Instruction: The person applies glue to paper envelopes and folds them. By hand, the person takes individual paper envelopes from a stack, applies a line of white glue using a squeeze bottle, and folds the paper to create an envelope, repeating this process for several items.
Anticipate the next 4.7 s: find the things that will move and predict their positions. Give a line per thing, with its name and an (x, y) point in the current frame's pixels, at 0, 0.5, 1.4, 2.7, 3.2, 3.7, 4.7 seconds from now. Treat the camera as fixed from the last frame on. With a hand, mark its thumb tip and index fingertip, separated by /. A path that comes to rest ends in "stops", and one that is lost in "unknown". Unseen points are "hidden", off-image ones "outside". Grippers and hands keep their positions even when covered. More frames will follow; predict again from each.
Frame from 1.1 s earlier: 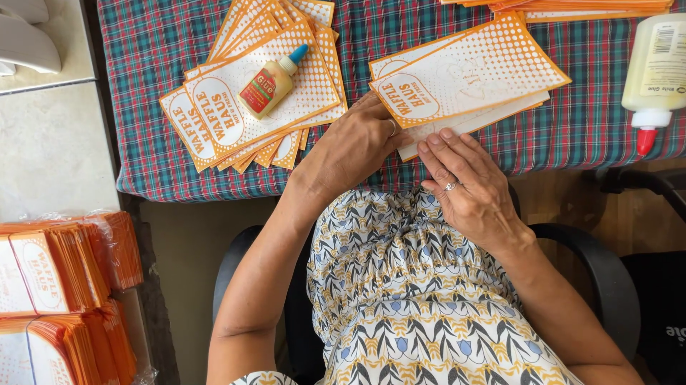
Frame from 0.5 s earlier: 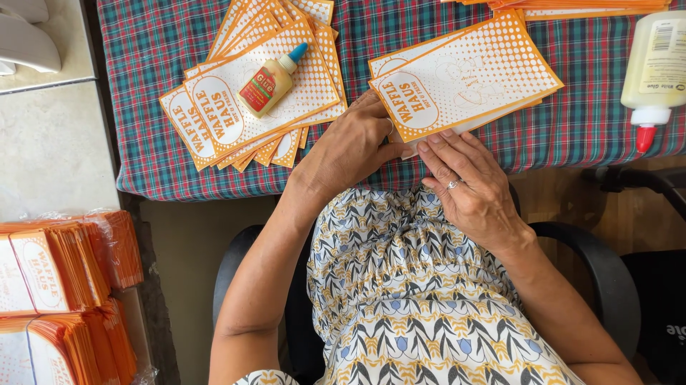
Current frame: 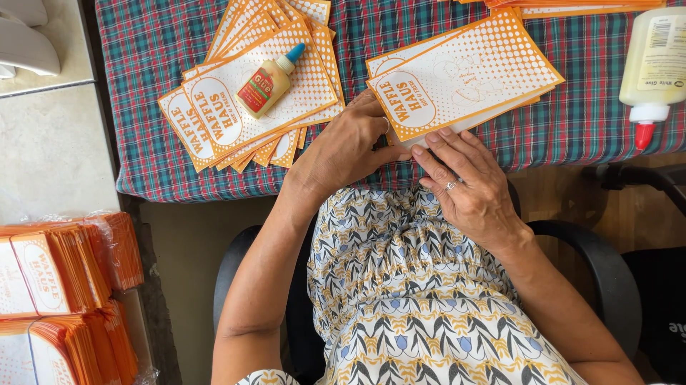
left hand: (427, 153)/(399, 139) (417, 155)/(394, 141) (412, 156)/(388, 148) (416, 156)/(402, 141) (418, 154)/(413, 135) (415, 156)/(409, 130) (416, 148)/(409, 137)
right hand: (420, 177)/(411, 150) (442, 174)/(447, 134) (521, 134)/(533, 102) (421, 188)/(422, 144) (424, 185)/(422, 147) (494, 149)/(500, 116) (415, 191)/(417, 153)

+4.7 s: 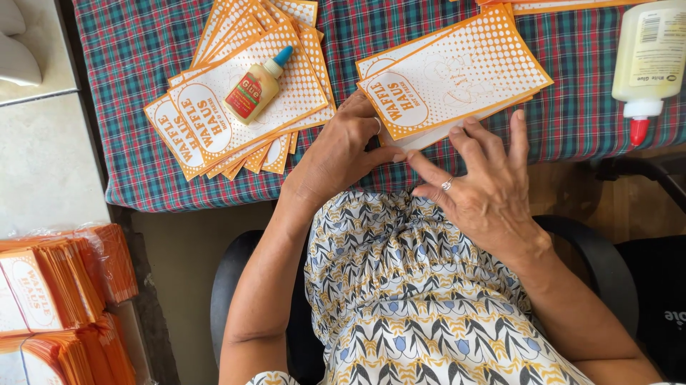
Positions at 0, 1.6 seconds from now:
orange and white Waffle Haus paper envelope: (454, 79) (438, 45)
left hand: (409, 150)/(402, 138) (469, 98)/(460, 53)
right hand: (410, 193)/(410, 155) (645, 69)/outside

